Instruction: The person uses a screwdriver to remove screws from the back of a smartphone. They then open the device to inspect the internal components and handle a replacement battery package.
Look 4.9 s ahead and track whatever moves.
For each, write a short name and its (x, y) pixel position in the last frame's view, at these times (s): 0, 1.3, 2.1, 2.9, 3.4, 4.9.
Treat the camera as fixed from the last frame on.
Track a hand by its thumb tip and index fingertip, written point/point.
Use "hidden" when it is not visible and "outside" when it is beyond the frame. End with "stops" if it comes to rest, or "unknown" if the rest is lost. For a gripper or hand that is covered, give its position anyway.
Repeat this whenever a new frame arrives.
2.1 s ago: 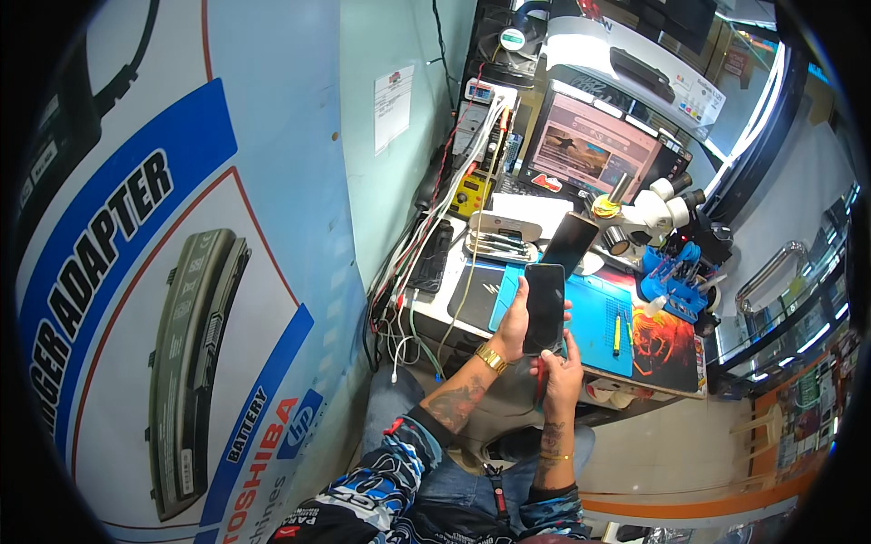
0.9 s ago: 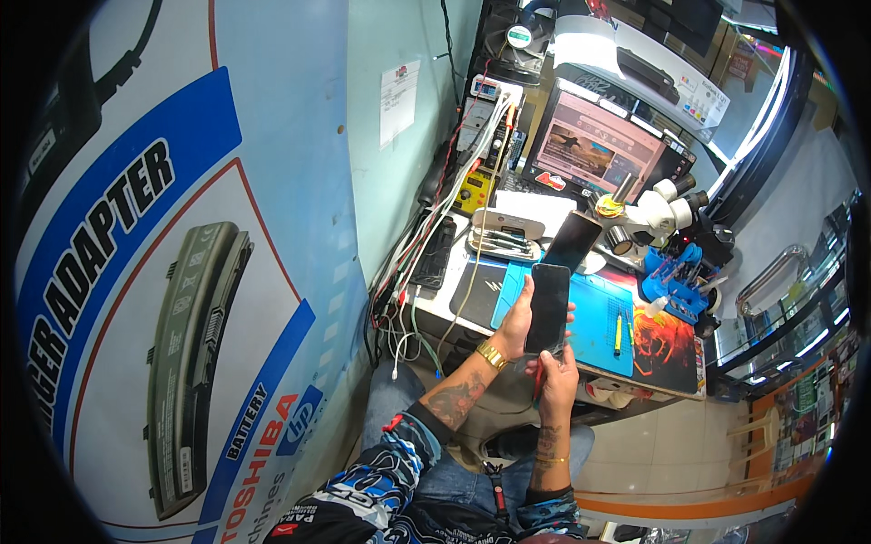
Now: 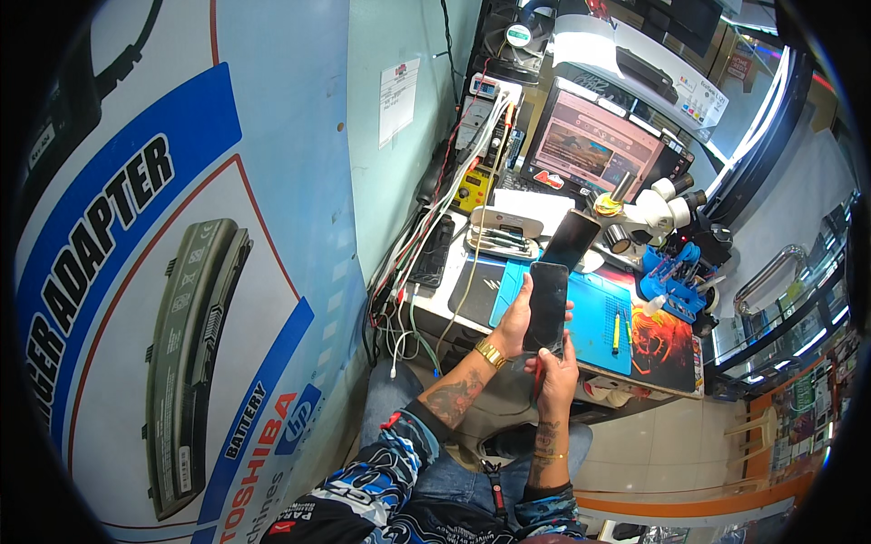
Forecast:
right hand: (544, 350)/(563, 330) (537, 360)/(549, 344) (537, 359)/(552, 338) (540, 356)/(538, 358) stops

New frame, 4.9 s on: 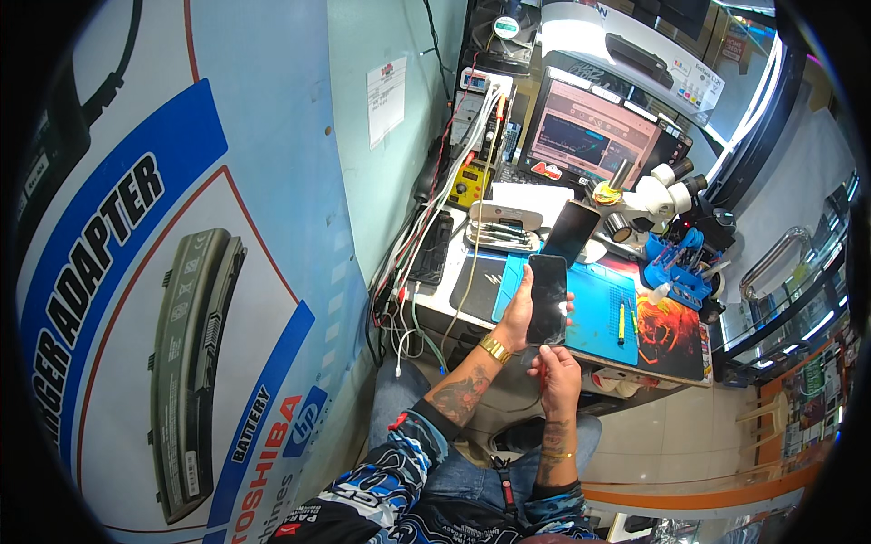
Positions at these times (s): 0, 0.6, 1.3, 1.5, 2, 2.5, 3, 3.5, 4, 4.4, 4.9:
right hand: (544, 347)/(541, 349) (547, 345)/(549, 347) (546, 344)/(531, 347) (544, 347)/(530, 351) (548, 347)/(540, 349) (548, 346)/(543, 347) (549, 346)/(542, 347) (551, 344)/(548, 352) (551, 345)/(548, 352) (555, 343)/(543, 345) (583, 368)/(557, 370)

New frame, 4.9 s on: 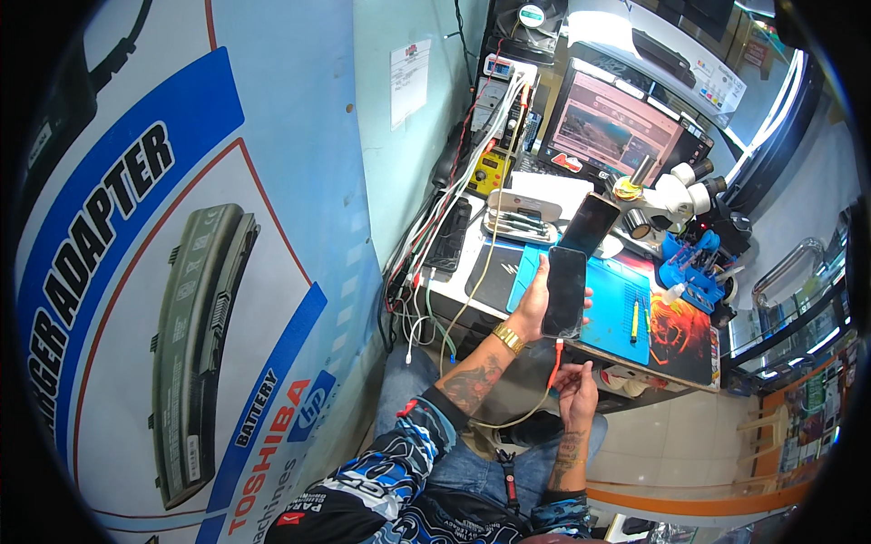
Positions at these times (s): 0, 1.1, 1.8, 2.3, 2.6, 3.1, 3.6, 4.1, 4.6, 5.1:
right hand: (595, 365)/(569, 365) (563, 339)/(563, 333) (564, 339)/(563, 338) unknown

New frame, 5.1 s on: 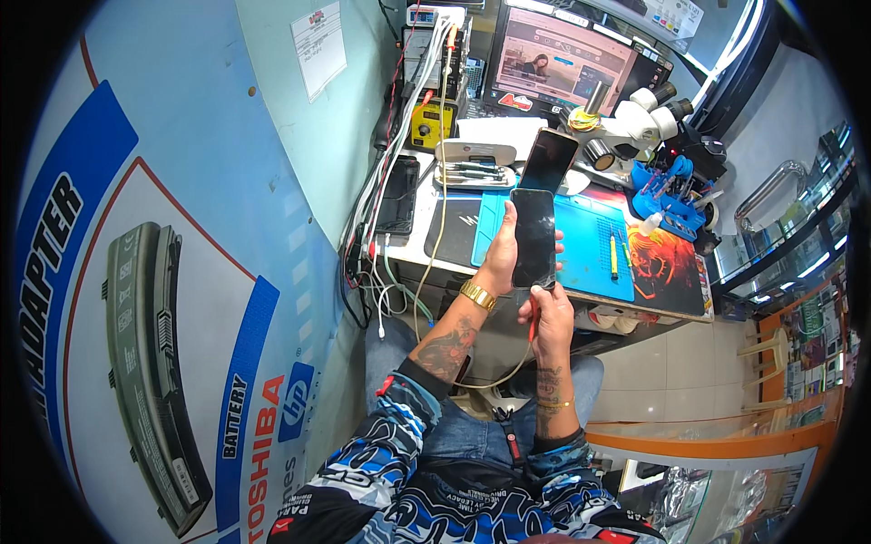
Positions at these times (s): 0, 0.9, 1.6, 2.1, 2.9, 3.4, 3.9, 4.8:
charging cable with red plug: (533, 322) (533, 323) (534, 322) (532, 323) (525, 321) (530, 324) (527, 325) (516, 336)

